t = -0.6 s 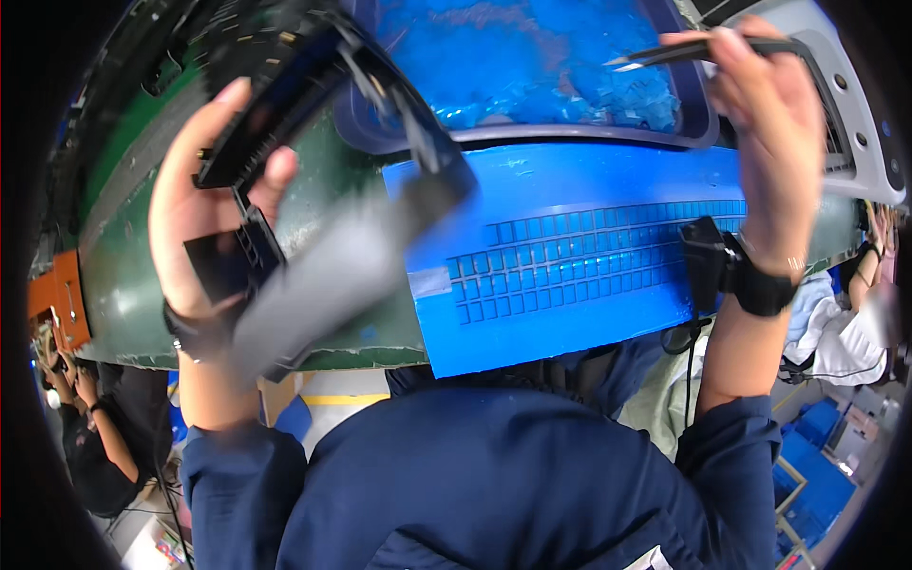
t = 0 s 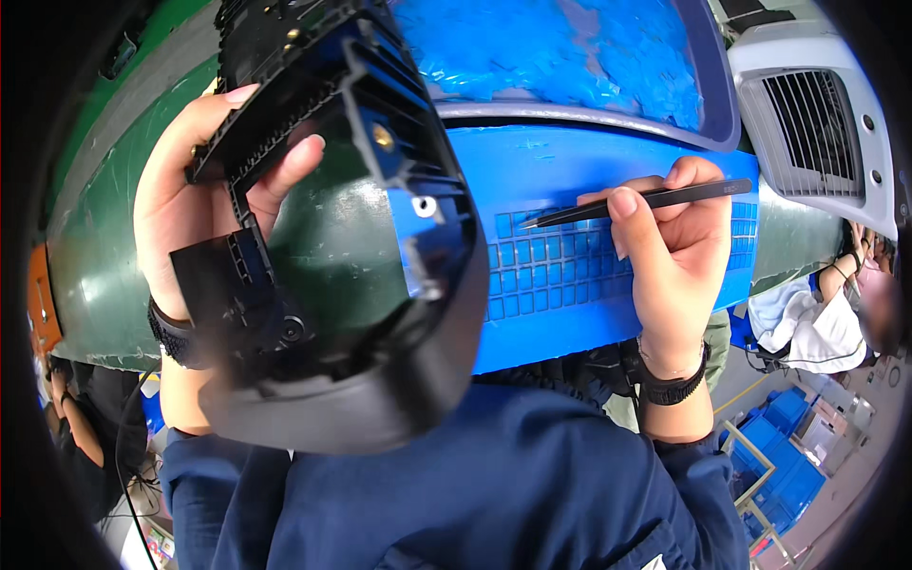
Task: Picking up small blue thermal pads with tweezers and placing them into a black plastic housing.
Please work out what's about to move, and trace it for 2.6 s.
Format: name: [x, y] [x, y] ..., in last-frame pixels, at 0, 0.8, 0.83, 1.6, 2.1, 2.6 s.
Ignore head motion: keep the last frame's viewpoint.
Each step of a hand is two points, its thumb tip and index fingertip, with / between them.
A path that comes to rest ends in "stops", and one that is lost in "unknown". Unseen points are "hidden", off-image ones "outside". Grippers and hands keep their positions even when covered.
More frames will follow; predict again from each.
black plastic housing: [335, 199] [528, 196] [530, 198] [519, 199] [512, 200] [467, 208]
black tweezers: [638, 202] [644, 199] [638, 199] [623, 192] [614, 190] [742, 165]
small blue thermal pad: hidden [467, 261] [464, 261] [453, 248] [443, 243] hidden
left hand: [204, 143]/[225, 101] [484, 370]/[465, 87] [486, 368]/[462, 86] unknown
right hand: [613, 202]/[667, 171] [659, 166]/[697, 138] [654, 163]/[693, 137] [633, 161]/[678, 129] [616, 161]/[665, 128] [818, 173]/[803, 113]

